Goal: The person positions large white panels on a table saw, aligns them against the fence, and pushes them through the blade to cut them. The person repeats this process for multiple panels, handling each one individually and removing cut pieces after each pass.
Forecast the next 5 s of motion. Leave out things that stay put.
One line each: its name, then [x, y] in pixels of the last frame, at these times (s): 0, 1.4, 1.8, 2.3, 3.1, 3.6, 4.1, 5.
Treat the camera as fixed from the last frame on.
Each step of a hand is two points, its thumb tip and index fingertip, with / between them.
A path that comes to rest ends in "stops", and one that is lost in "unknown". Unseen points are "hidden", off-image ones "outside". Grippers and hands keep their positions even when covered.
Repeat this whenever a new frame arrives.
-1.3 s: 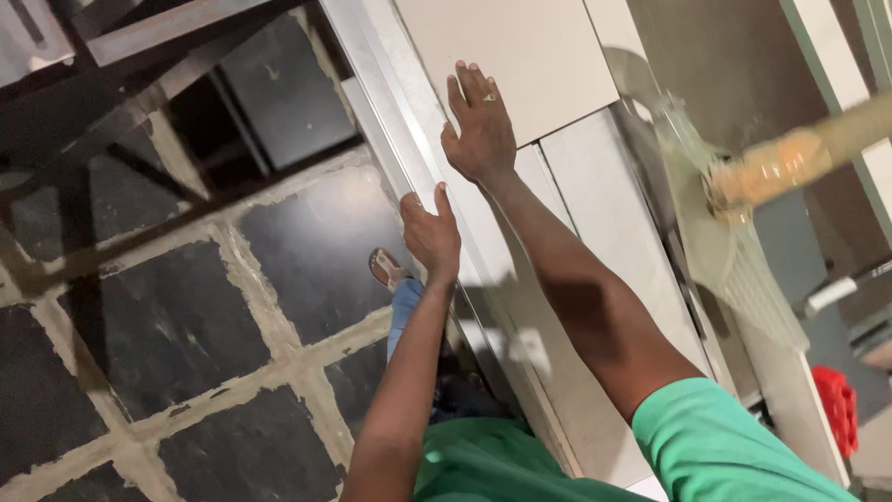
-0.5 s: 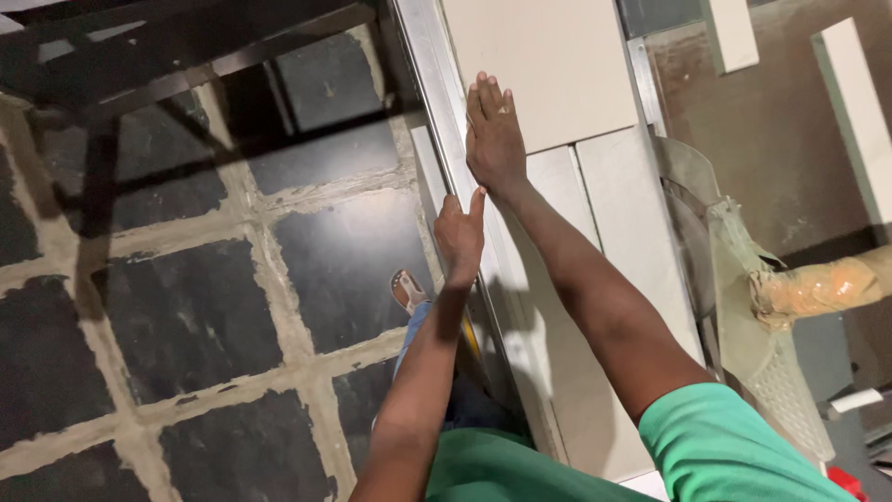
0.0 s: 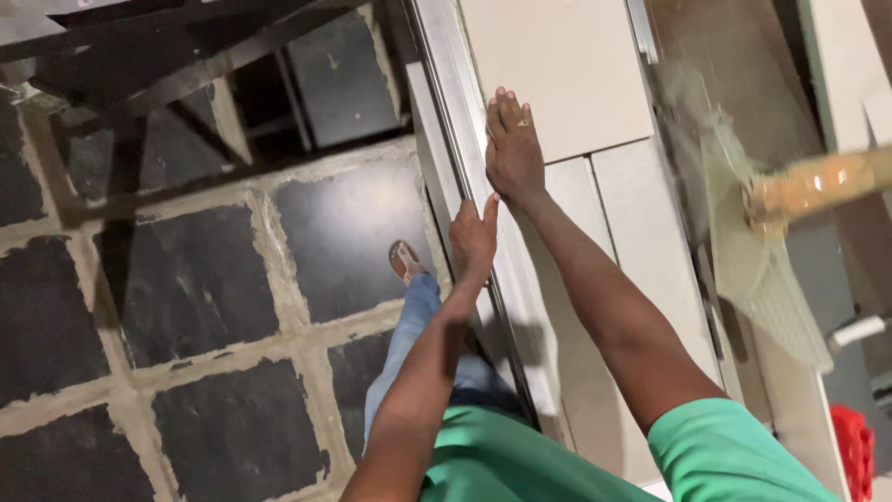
large white panel: [560, 72] [538, 129] [542, 107] [541, 115] [596, 121] [593, 106] [612, 114] [615, 102]
aluminium sliding saw table with crosscut frame: [564, 265] [499, 280] [547, 236] [604, 225] [604, 225] [621, 157] [596, 187] [593, 244]
left hand: [497, 195]/[477, 216] [481, 172]/[454, 138] [483, 164]/[453, 124] [492, 168]/[467, 124] [522, 177]/[507, 120] [524, 140]/[505, 89] [533, 113]/[511, 63] [491, 167]/[448, 151]
right hand: [495, 135]/[494, 99] [495, 313]/[513, 282] [499, 341]/[514, 310] [501, 334]/[517, 307] [535, 297]/[552, 274] [540, 253]/[554, 227] [560, 223]/[568, 195] [564, 181]/[571, 151]

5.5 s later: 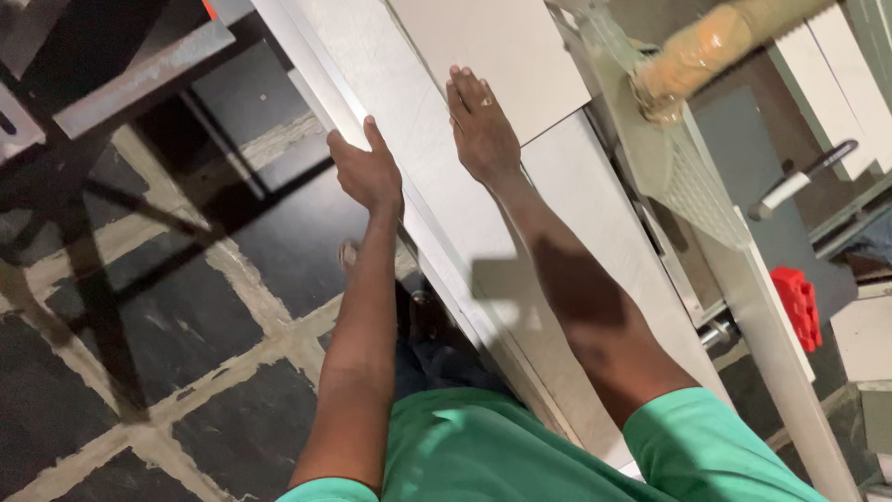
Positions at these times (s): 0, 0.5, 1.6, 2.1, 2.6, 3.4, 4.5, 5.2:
large white panel: [495, 56] [477, 35] [475, 36] [466, 51] [469, 83] [467, 122] [522, 129] [518, 79]
aluminium sliding saw table with crosscut frame: [502, 230] [497, 215] [497, 247] [490, 288] [475, 296] [483, 295] [451, 285] [458, 223]
left hand: [370, 121]/[338, 134] [353, 101]/[341, 132] [376, 136]/[370, 167] [399, 206]/[385, 228] [398, 273]/[386, 274] [429, 214]/[389, 155] [474, 169]/[433, 94] [466, 106]/[422, 39]
right hand: [453, 116]/[450, 80] [436, 94]/[433, 59] [469, 163]/[457, 128] [484, 233]/[473, 199] [503, 292]/[510, 258] [519, 337]/[533, 305] [538, 315]/[528, 290] [534, 247]/[520, 225]

